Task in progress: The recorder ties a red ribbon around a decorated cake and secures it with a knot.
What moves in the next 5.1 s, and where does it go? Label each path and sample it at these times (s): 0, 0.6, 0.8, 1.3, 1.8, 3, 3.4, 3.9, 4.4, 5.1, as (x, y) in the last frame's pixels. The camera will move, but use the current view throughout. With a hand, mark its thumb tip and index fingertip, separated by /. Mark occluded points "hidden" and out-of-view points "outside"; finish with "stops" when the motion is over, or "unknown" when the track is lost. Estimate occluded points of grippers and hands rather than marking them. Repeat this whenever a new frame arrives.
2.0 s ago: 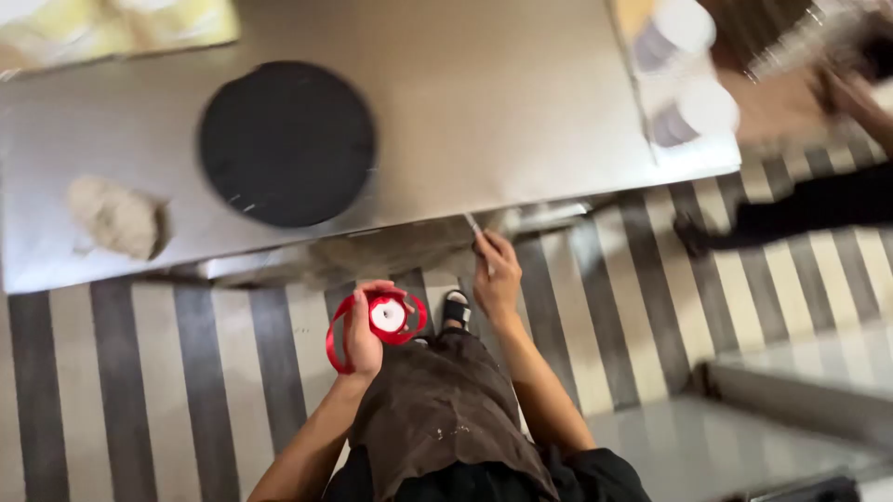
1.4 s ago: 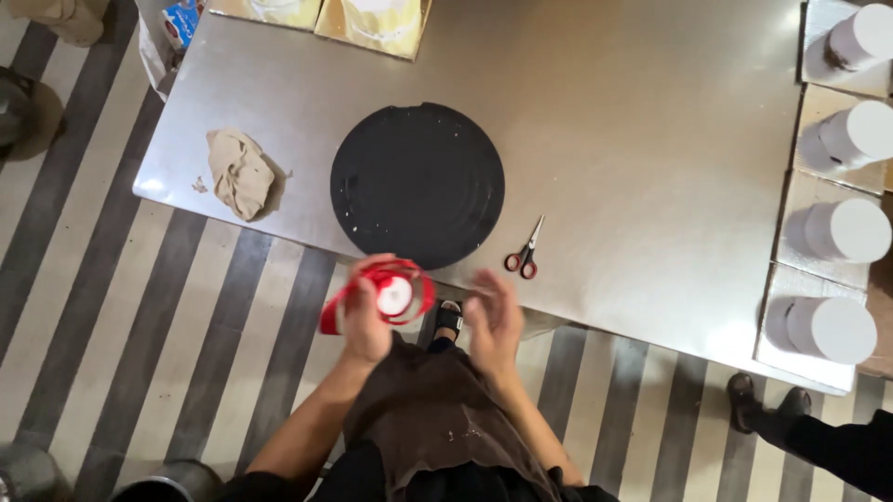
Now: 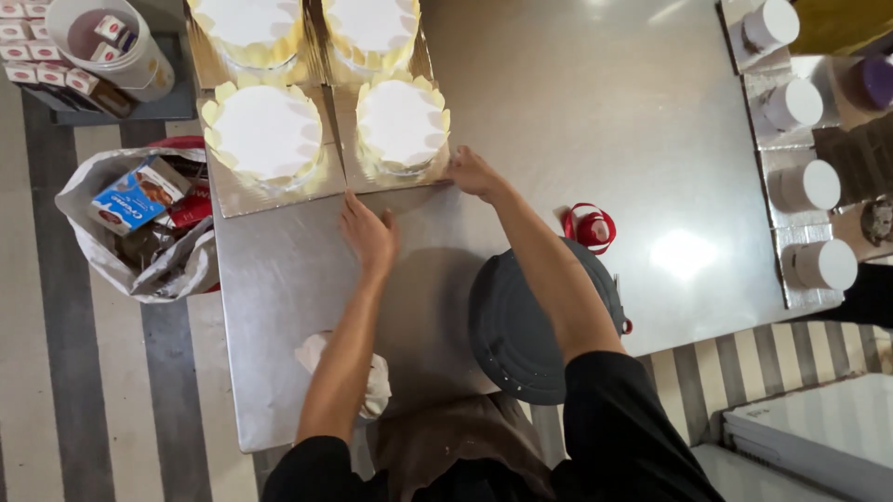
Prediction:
red ribbon spool: (593, 229) (593, 229) (593, 229) (593, 229) (620, 236) (825, 350) stops
white cake with yellow petals on a board: (402, 125) (453, 154) (521, 238) (549, 316) (572, 323) stops
left hand: (389, 208)/(347, 187) (398, 227)/(389, 225) (450, 309)/(439, 306) (493, 375)/(470, 371) (506, 430)/(497, 425) (489, 274)/(488, 263) (499, 313)/(493, 306) (509, 357)/(503, 355) (515, 372)/(514, 372) (540, 386)/(535, 380)
right hand: (441, 169)/(454, 154) (501, 200)/(504, 194) (566, 284)/(569, 273) (608, 342)/(612, 340) (627, 228)/(625, 223) (593, 255)/(587, 252) (604, 289)/(600, 283) (622, 328)/(623, 324) (614, 365)/(607, 361) (607, 374)/(605, 369)

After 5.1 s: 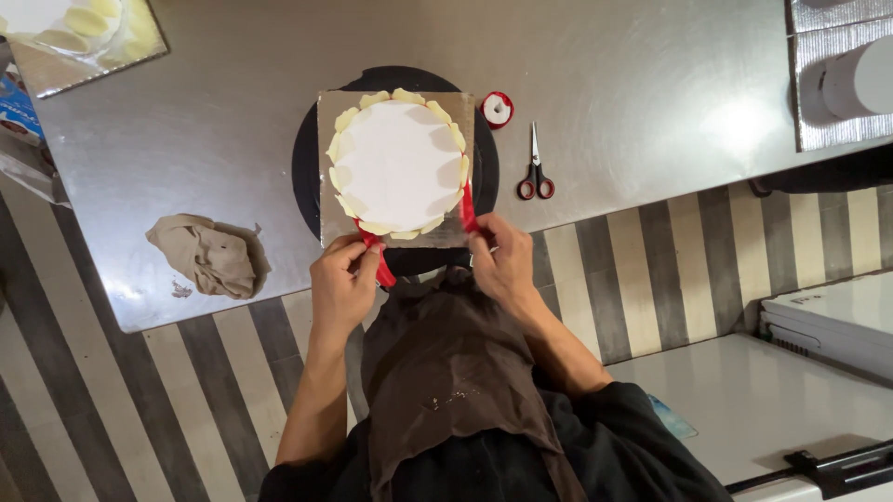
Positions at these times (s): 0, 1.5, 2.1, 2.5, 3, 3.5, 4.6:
left hand: (375, 246)/(377, 241) (427, 252)/(435, 262) (417, 248)/(418, 247) (415, 239)/(420, 255) (420, 243)/(420, 252) (421, 250)/(421, 241) (416, 247)/(411, 232)
right hand: (476, 231)/(475, 226) (440, 278)/(438, 262) (443, 255)/(445, 257) (436, 246)/(442, 241) (432, 237)/(452, 237) (425, 249)/(429, 238) (429, 253)/(425, 240)

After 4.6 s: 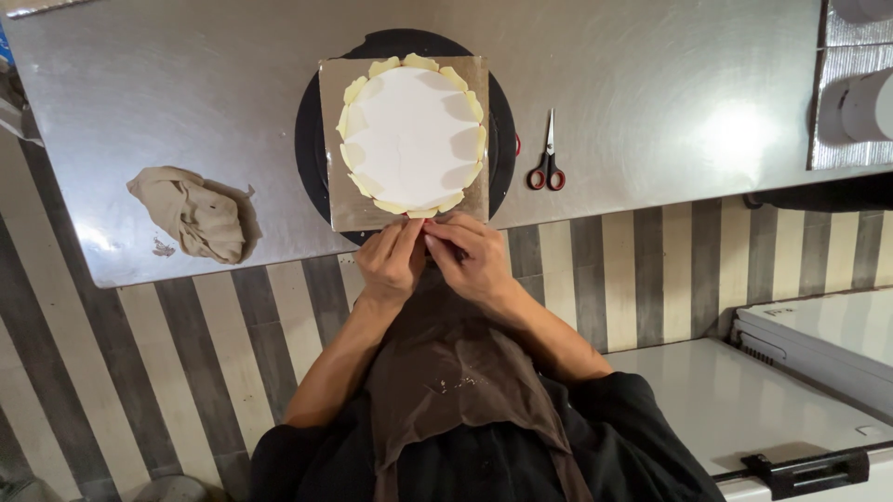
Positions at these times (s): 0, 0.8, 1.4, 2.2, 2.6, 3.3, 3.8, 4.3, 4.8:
left hand: (419, 229)/(416, 213) (390, 227)/(380, 223) (376, 218)/(376, 212) (393, 223)/(393, 221) (409, 221)/(408, 220) (398, 221)/(399, 222) (420, 242)/(421, 230) (416, 229)/(416, 227) (420, 222)/(418, 218)
right hand: (432, 236)/(430, 222) (418, 223)/(415, 224) (417, 245)/(390, 230) (426, 228)/(408, 222) (434, 226)/(421, 226) (436, 221)/(438, 223) (438, 232)/(431, 220) (441, 223)/(436, 221) (441, 216)/(461, 226)

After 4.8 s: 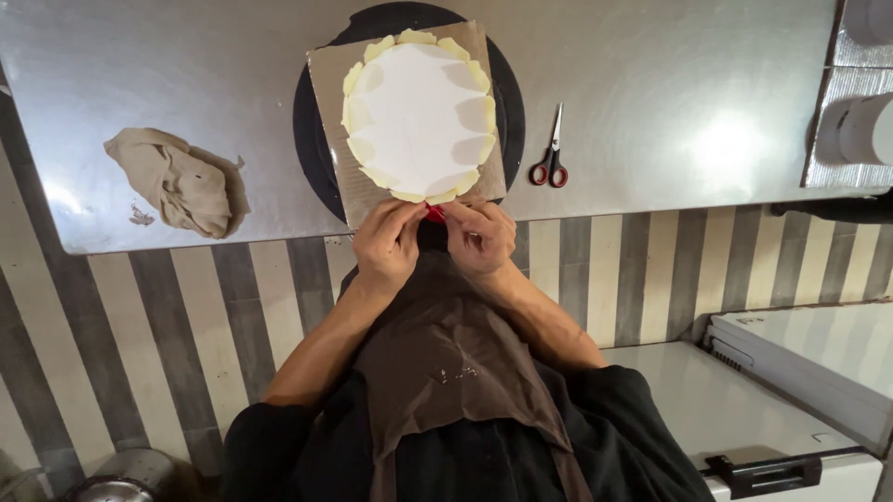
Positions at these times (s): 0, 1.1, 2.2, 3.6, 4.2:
left hand: (420, 208)/(419, 203) (385, 208)/(395, 200) (424, 222)/(427, 215) (427, 210)/(415, 204) (424, 211)/(409, 217)
right hand: (443, 203)/(464, 215) (433, 232)/(428, 222) (448, 213)/(444, 213) (439, 213)/(474, 218) (455, 205)/(483, 211)

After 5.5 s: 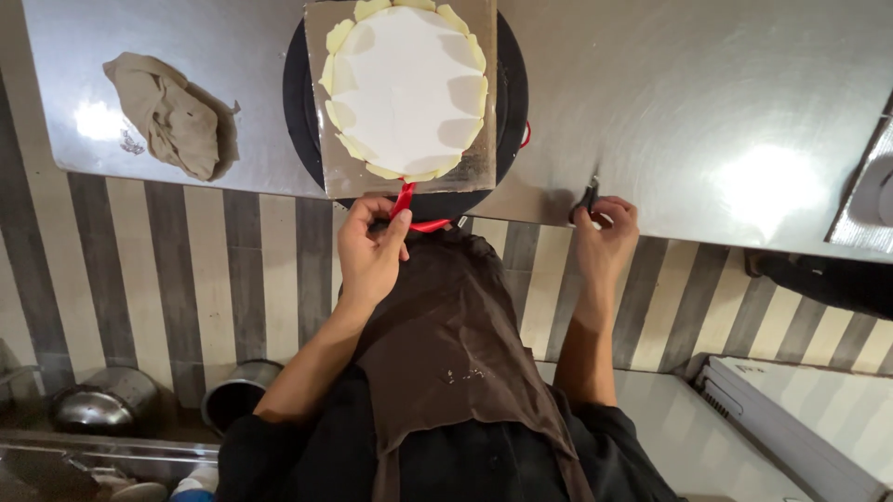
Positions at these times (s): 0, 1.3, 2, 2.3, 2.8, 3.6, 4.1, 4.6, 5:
red and black scissors: (590, 198) (395, 242) (493, 271) (596, 168) (584, 166) stops
white cake with yellow petals on a board: (406, 91) (406, 91) (406, 91) (406, 91) (406, 91) (431, 121) (536, 300) outside outside
left hand: (408, 214)/(396, 210) (352, 214)/(377, 239) (296, 199)/(316, 192) (260, 188)/(285, 190) (402, 212)/(300, 168) (319, 120)/(315, 88) (435, 246)/(445, 222) (515, 412)/(516, 409) (512, 481)/(526, 478)
right hand: (584, 208)/(593, 206) (414, 254)/(419, 278) (525, 316)/(491, 293) (578, 188)/(600, 184) (563, 199)/(605, 181) (418, 227)/(428, 215) (494, 355)/(526, 335) outside outside

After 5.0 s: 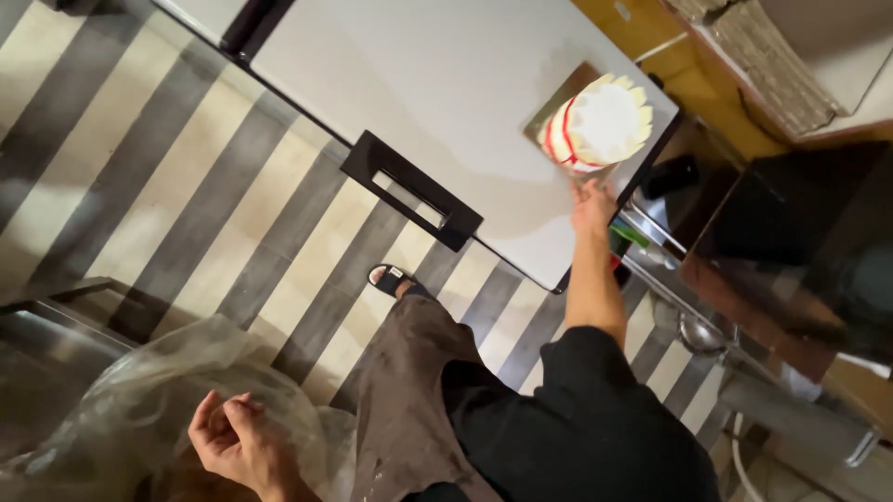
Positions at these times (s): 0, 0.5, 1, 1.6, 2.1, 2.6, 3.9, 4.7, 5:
white cake with yellow petals on a board: (600, 125) (631, 117) hidden hidden hidden hidden hidden hidden hidden
left hand: (233, 404)/(216, 396) (257, 384)/(246, 376) outside outside outside outside outside outside outside
right hand: (591, 180)/(603, 174) (657, 165)/(652, 156) (198, 370)/(196, 363) outside outside outside outside outside outside

